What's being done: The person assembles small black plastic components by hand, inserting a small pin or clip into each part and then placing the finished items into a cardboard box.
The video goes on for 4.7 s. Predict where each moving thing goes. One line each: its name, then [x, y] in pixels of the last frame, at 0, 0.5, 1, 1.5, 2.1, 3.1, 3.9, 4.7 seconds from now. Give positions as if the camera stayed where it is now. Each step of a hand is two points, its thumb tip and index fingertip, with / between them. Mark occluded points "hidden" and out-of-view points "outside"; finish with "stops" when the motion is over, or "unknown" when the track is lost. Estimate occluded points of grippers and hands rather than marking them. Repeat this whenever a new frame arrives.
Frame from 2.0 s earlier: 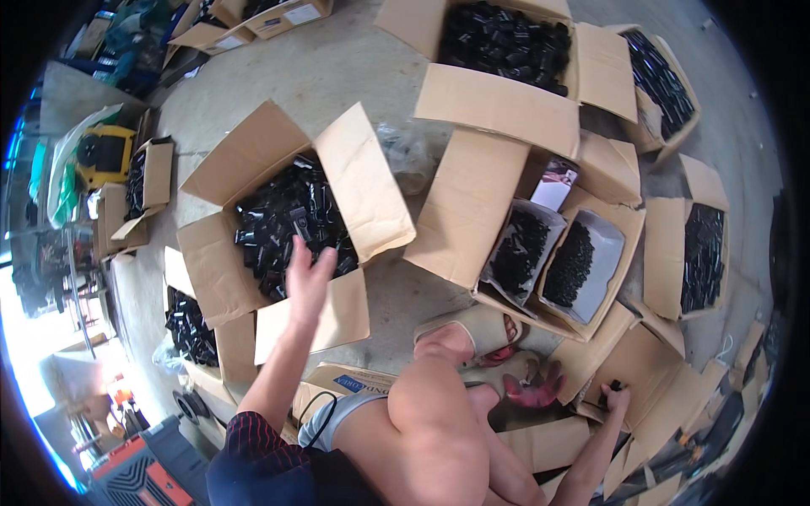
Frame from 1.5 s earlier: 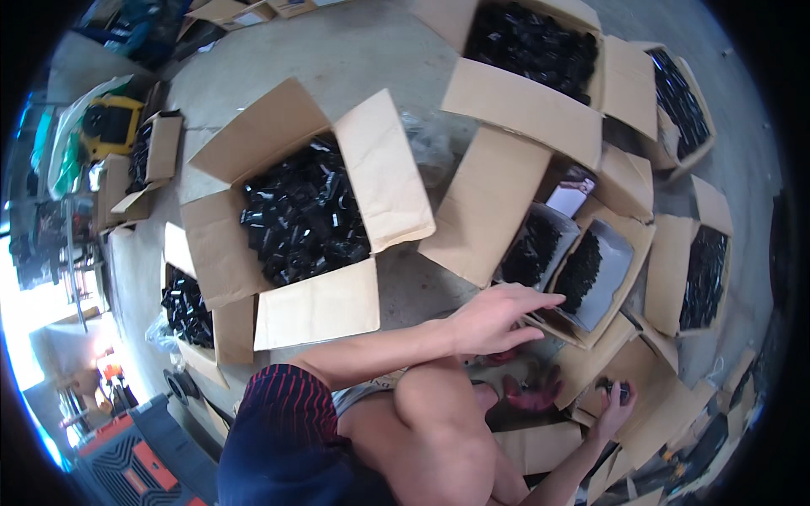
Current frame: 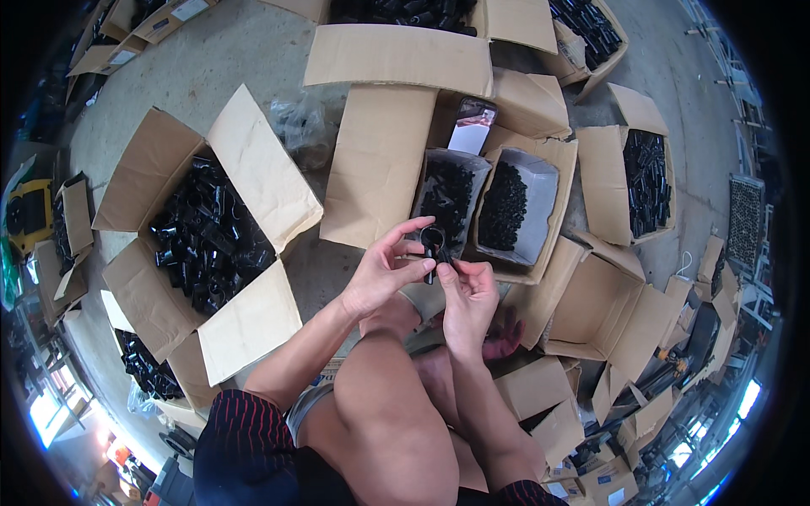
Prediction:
black plastic pipe clamp (two halves): [433, 250] [428, 254] [426, 251] [421, 255] [403, 251] [425, 252] [436, 244] [434, 238]
left hand: [431, 267]/[429, 221] [426, 271]/[425, 227] [427, 262]/[421, 225] [423, 262]/[417, 226] [396, 250]/[391, 224] [418, 261]/[409, 222] [434, 269]/[428, 222] [429, 261]/[431, 242]
right hand: [444, 264]/[455, 267] [446, 266]/[455, 271] [442, 265]/[450, 271] [442, 263]/[440, 263] [439, 209]/[439, 207] [444, 261]/[443, 250] [431, 272]/[444, 248] [492, 211]/[495, 209]

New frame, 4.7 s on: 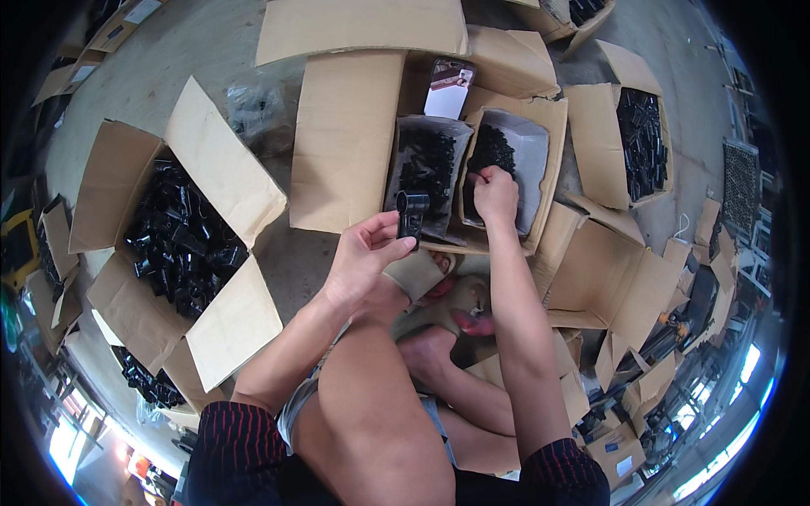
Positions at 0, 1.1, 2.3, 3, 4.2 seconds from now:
right hand: [477, 178]/[480, 175] [440, 225]/[443, 211] [433, 230]/[434, 218] [438, 229]/[442, 223] [438, 227]/[441, 218]

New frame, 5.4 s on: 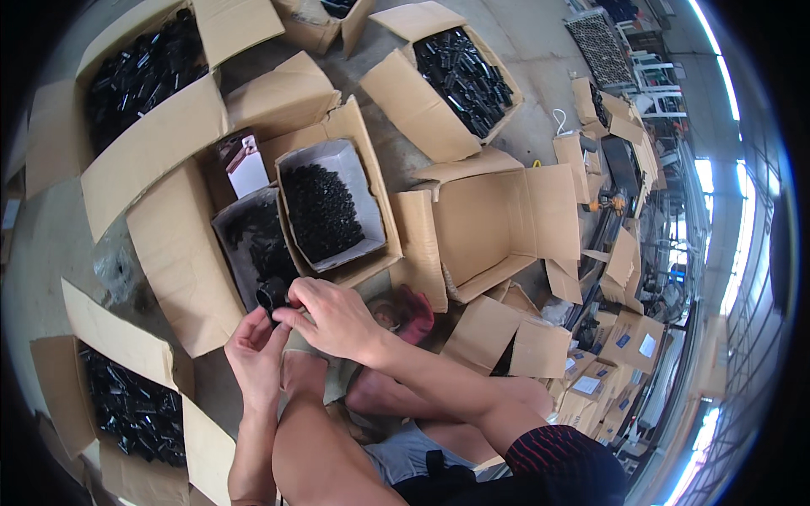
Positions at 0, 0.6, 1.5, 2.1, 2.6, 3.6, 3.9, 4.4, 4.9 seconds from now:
black plastic pipe clamp (two halves): [272, 297] [279, 296] [158, 445] hidden hidden hidden hidden hidden hidden
flat cardboard sheet: [473, 225] [473, 225] [483, 225] [481, 233] [629, 246] [582, 280] stops
left hand: [286, 325]/[274, 305] [290, 320]/[280, 303] [160, 441]/[147, 434] [164, 420]/[150, 406] [162, 425]/[134, 424] [663, 492]/[673, 475] [653, 430]/[653, 412] [636, 393]/[618, 389] [535, 391]/[525, 379]
right hand: [288, 308]/[300, 303] [288, 307]/[305, 306] [447, 212]/[441, 187] [459, 215]/[456, 198] [639, 322]/[645, 314] [542, 316]/[537, 311] [548, 323]/[545, 317] [539, 316]/[536, 312] [621, 441]/[660, 412]

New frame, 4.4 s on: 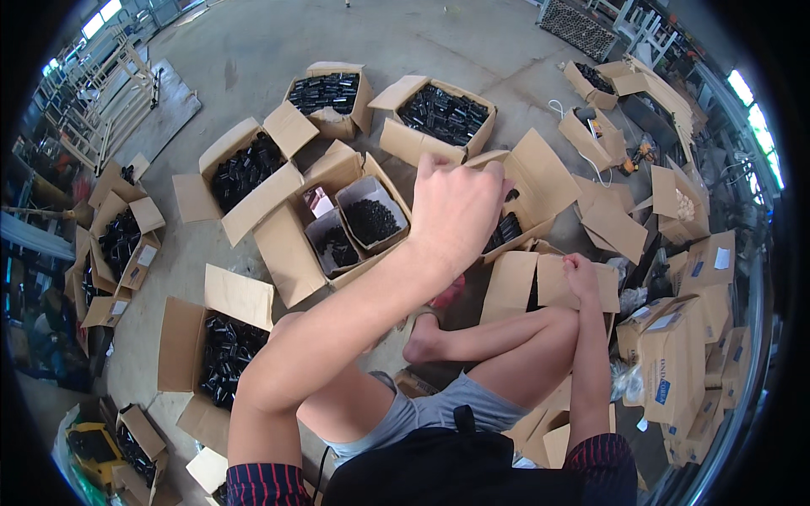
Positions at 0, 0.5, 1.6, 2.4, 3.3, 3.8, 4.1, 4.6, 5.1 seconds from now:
black plastic pipe clamp (two halves): hidden hidden hidden hidden [487, 208] [374, 264] [358, 269] stops
left hand: [508, 183]/[487, 187] [454, 230]/[446, 226] [266, 397]/[263, 397] [322, 330]/[318, 329] [384, 276]/[382, 271] [375, 277]/[367, 258] [359, 277]/[361, 263] [365, 277]/[355, 260] [363, 283]/[350, 260]
right hand: [569, 260]/[566, 258] [472, 198]/[498, 164] [476, 261]/[478, 251] [476, 232]/[475, 226] [487, 216]/[492, 212] [372, 271]/[381, 268] [360, 263]/[362, 264] [359, 266]/[362, 255] [357, 267]/[358, 259]

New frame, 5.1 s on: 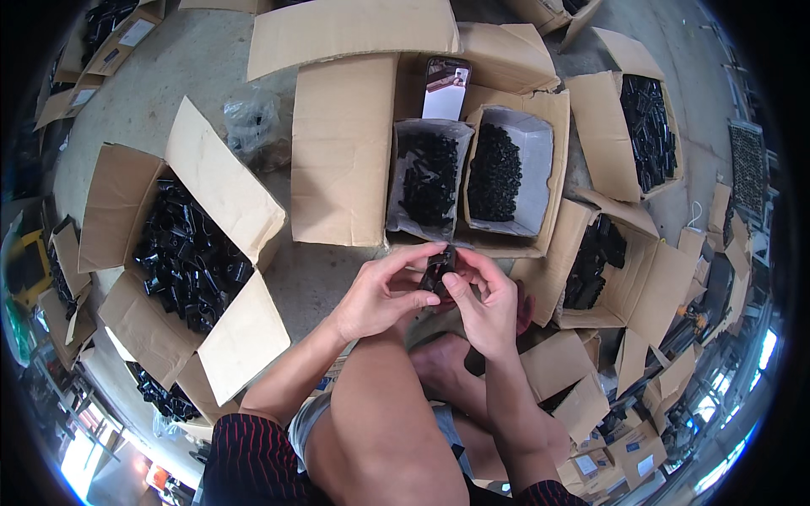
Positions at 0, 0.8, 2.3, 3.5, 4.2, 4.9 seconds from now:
black plastic pipe clamp (two halves): [439, 269] [418, 270] [403, 287] [406, 229] [432, 247] [435, 256]
left hand: [436, 304]/[441, 247] [417, 298]/[418, 243] [409, 315]/[406, 266] [407, 253]/[382, 200] [436, 279]/[423, 222] [438, 293]/[431, 236]
right hand: [445, 276]/[452, 251] [424, 271]/[431, 249] [423, 293]/[416, 251] [450, 221]/[451, 212] [452, 256]/[459, 248] [456, 272]/[460, 265]

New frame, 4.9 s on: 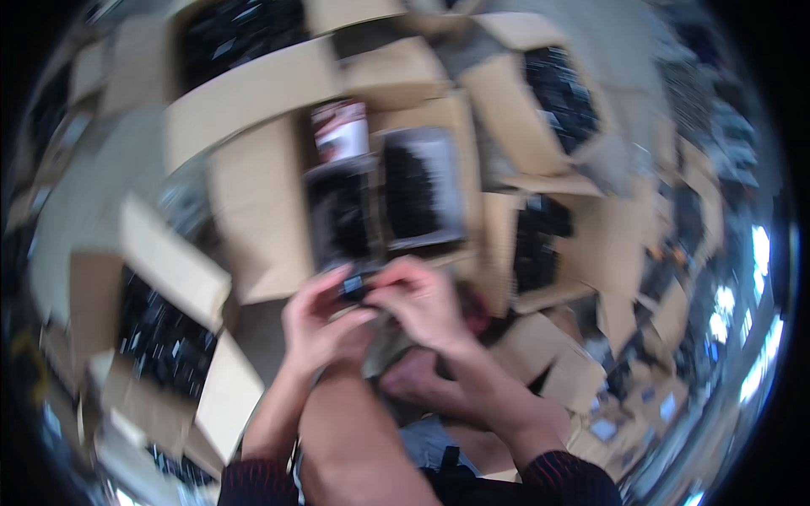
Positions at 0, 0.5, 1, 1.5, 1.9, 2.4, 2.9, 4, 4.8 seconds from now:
black plastic pipe clamp (two halves): [353, 287] [344, 272] [323, 271] [327, 276] [331, 275] [325, 274] [344, 268] [348, 260] [347, 260]
left hand: [368, 317]/[344, 271] [344, 294]/[332, 260] [322, 280]/[319, 266] [332, 292]/[319, 269] [334, 293]/[321, 272] [332, 294]/[319, 272] [340, 284]/[333, 265] [359, 284]/[348, 266] [357, 283]/[344, 266]
right hand: [375, 296]/[377, 288] [348, 283]/[351, 273] [404, 208]/[406, 198] [410, 206]/[410, 204] [412, 211]/[411, 209] [411, 216]/[419, 198] [368, 265]/[369, 257] [370, 272]/[367, 262] [369, 272]/[367, 262]

